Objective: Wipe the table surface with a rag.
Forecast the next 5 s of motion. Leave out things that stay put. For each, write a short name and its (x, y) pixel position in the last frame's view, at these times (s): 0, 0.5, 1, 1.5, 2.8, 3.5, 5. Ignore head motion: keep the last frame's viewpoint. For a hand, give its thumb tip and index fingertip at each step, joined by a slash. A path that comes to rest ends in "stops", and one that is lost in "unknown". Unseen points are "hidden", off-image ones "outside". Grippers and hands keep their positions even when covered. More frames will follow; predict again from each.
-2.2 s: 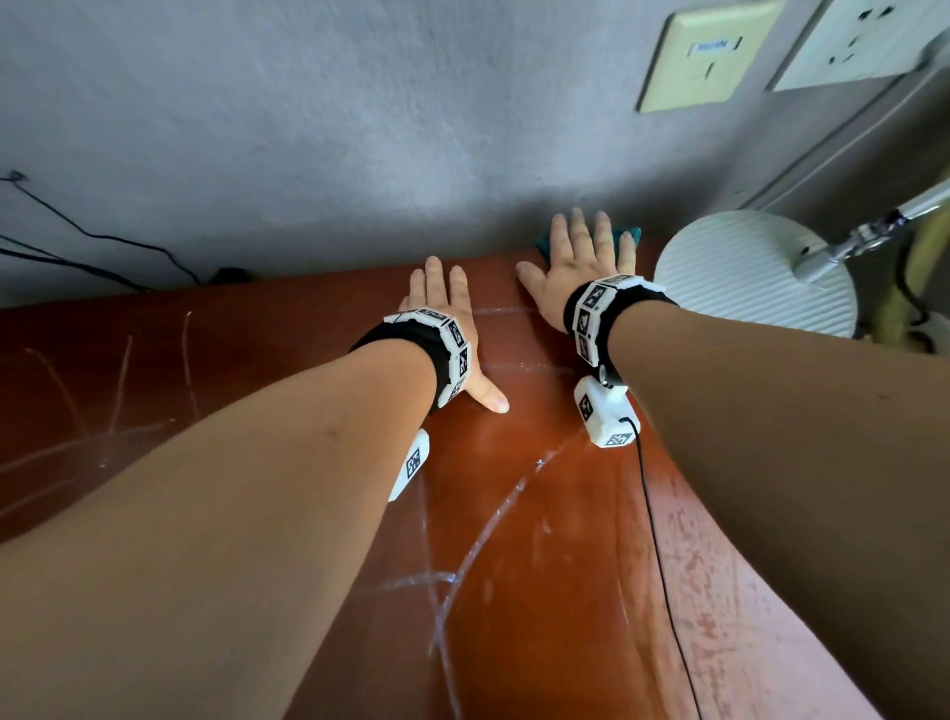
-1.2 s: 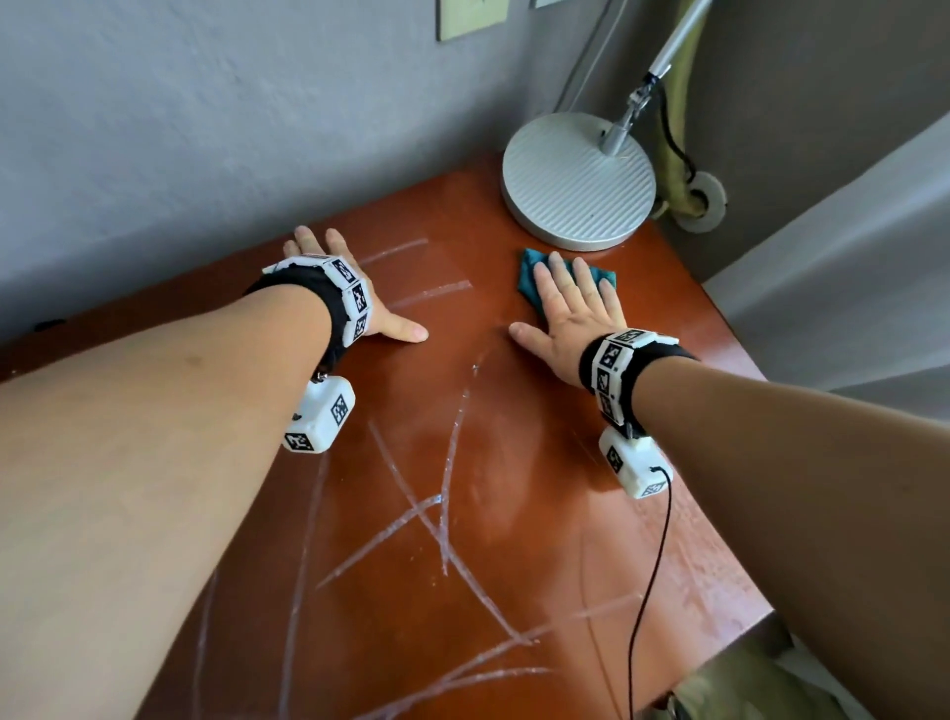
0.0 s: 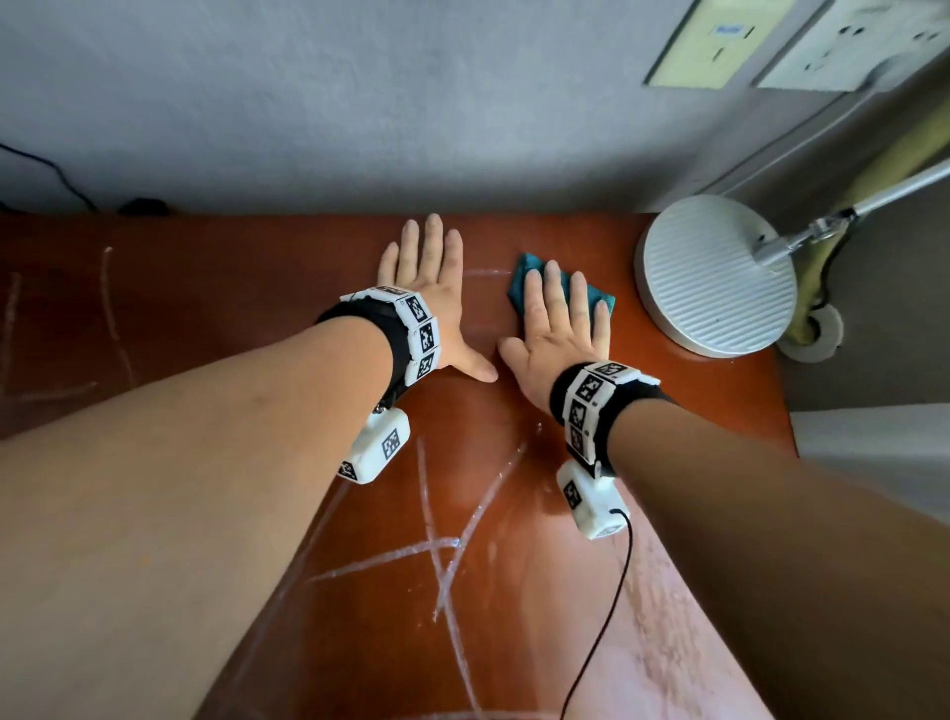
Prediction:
teal cleaning rag: (560, 291) (549, 218) (560, 279) (587, 457) outside outside (517, 438)
left hand: (499, 377)/(448, 230) (497, 379)/(449, 232) (500, 377)/(451, 230) (491, 379)/(428, 262) (577, 640)/(483, 471) (586, 660)/(498, 516) (399, 314)/(320, 198)
right hand: (506, 338)/(536, 273) (497, 250)/(522, 192) (493, 297)/(537, 252) (505, 472)/(565, 422) (595, 700)/(669, 657) (745, 681)/(802, 660) (411, 472)/(493, 403)

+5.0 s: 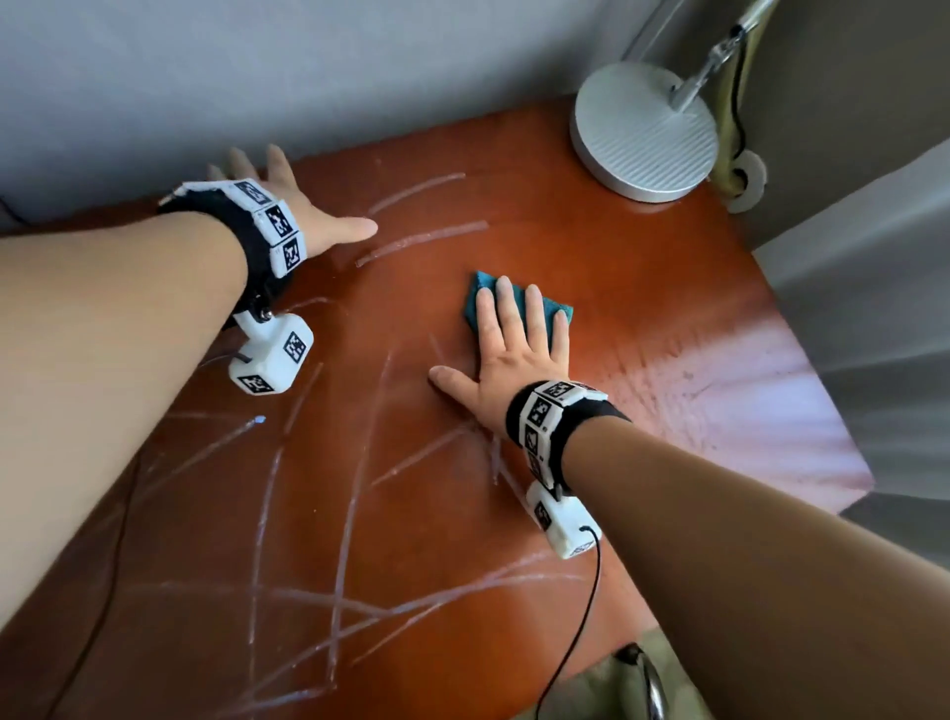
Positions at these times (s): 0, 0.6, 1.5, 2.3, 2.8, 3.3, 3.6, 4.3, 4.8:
teal cleaning rag: (517, 309) (459, 180) (395, 138) (402, 132) (424, 218) (465, 358) (535, 468) (727, 524) (655, 558)
left hand: (377, 231)/(269, 146) (383, 277)/(282, 161) (384, 276)/(279, 160) (385, 273)/(281, 158) (377, 278)/(292, 164) (406, 382)/(329, 247) (426, 545)/(352, 379) (459, 577)/(354, 398) unknown
right hand: (434, 365)/(486, 290) (393, 235)/(429, 169) (361, 157)/(374, 124) (336, 174)/(366, 114) (355, 255)/(396, 204) (388, 397)/(435, 333) (460, 496)/(504, 432) (660, 523)/(705, 482) (563, 558)/(626, 505)

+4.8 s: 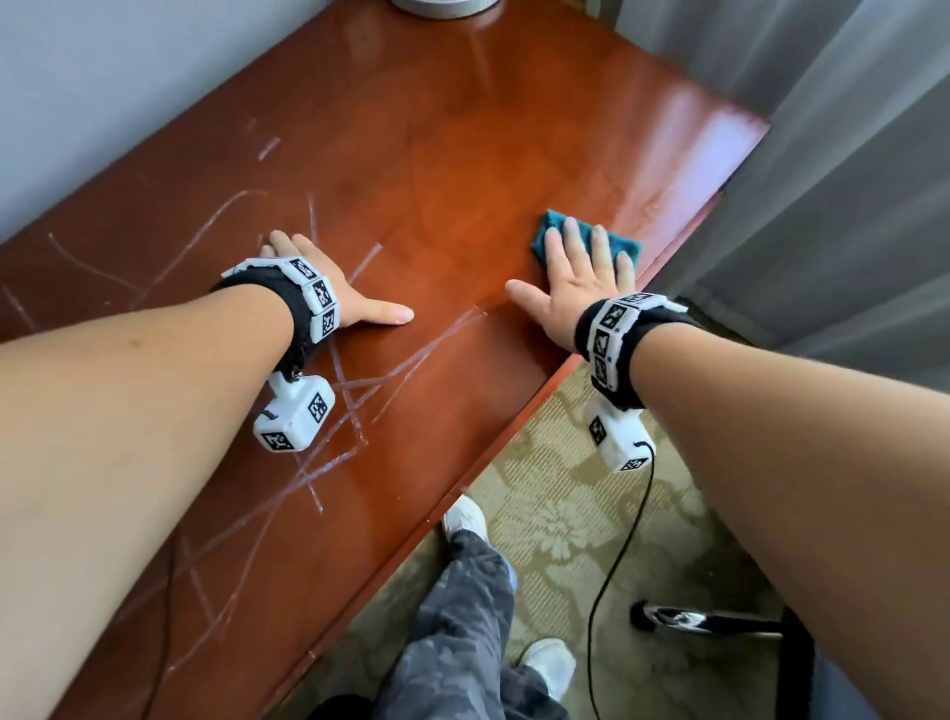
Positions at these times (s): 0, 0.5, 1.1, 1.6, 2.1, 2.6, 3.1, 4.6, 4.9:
teal cleaning rag: (586, 246) (596, 191) (549, 269) (544, 303) (451, 293) (340, 212) (282, 148) (181, 109) (176, 95)
right hand: (509, 279)/(552, 230) (532, 221)/(572, 179) (503, 294)/(529, 247) (479, 344)/(522, 287) (393, 355)/(425, 285) (290, 276)/(317, 210) (250, 217)/(262, 154) (186, 108)/(177, 115) (164, 70)/(143, 77)

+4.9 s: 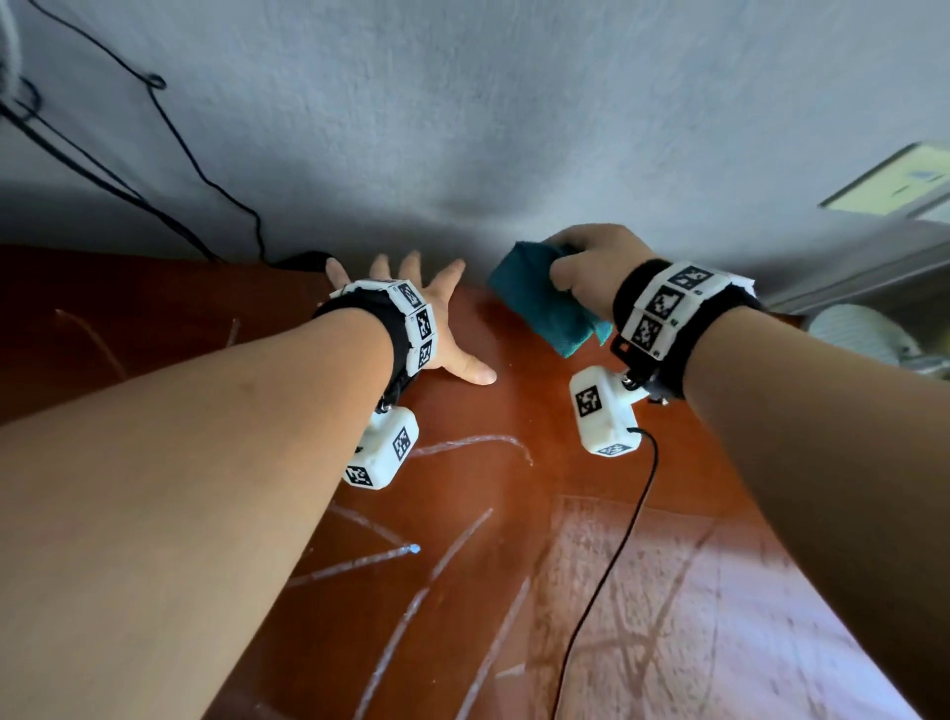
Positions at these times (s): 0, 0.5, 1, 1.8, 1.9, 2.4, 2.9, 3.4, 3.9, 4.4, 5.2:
teal cleaning rag: (546, 297) (543, 319) (535, 327) (545, 396) (531, 426) (501, 618) outside outside outside outside outside
left hand: (500, 378)/(460, 259) (502, 379)/(460, 264) (507, 375)/(460, 266) (502, 392)/(463, 262) (497, 384)/(455, 260) (424, 643)/(398, 456) outside outside outside outside outside
right hand: (562, 277)/(535, 257) (473, 323)/(520, 270) (486, 353)/(529, 301) (466, 416)/(521, 361) (446, 455)/(509, 393) (400, 673)/(475, 568) outside outside outside outside outside

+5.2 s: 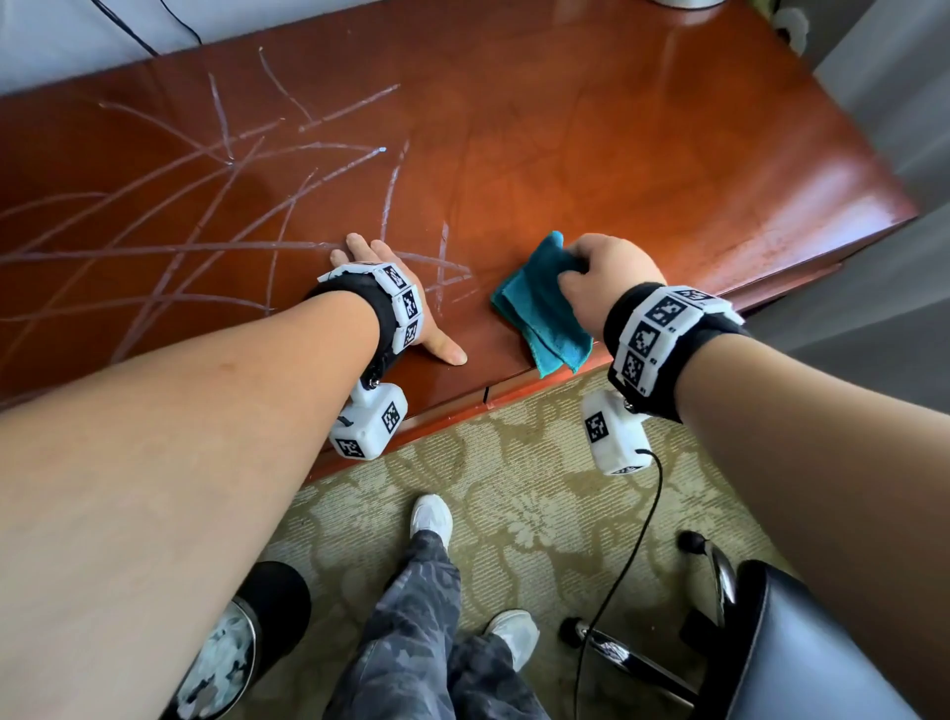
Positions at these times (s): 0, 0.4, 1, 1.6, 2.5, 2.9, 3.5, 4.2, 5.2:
teal cleaning rag: (545, 304) (524, 313) (494, 318) (452, 286) (392, 142) (373, 90) (338, 4) (358, 13) (327, 49)
left hand: (473, 358)/(367, 239) (471, 359)/(367, 239) (472, 358)/(368, 236) (361, 229)/(294, 178) (313, 76)/(241, 64) (316, 84)/(245, 60) (311, 76)/(248, 60) (319, 90)/(250, 58) (300, 58)/(254, 57)
right hand: (577, 274)/(558, 262) (540, 288)/(537, 277) (467, 363)/(491, 294) (420, 331)/(447, 261) (360, 181)/(387, 125) (348, 130)/(368, 80) (324, 40)/outside (324, 50)/(351, 6) (304, 91)/(321, 50)

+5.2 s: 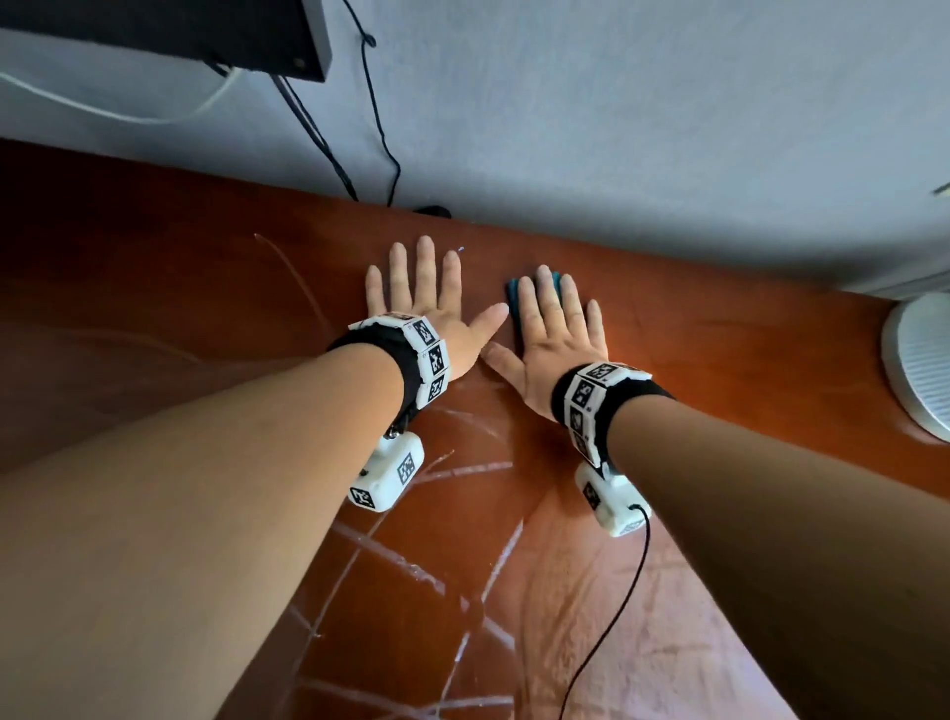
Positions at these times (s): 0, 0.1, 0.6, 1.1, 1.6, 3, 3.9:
teal cleaning rag: (534, 301) (536, 278) (529, 223) (546, 247) (536, 389) (533, 691) outside
left hand: (501, 306)/(450, 254) (500, 306)/(449, 252) (485, 318)/(447, 252) (493, 320)/(452, 251) (489, 328)/(453, 264) outside/(399, 595) outside/(400, 598)
right hand: (486, 343)/(525, 284) (491, 320)/(528, 261) (496, 236)/(523, 197) (501, 267)/(541, 228) (477, 408)/(533, 366) outside/(532, 641) outside/(540, 703)

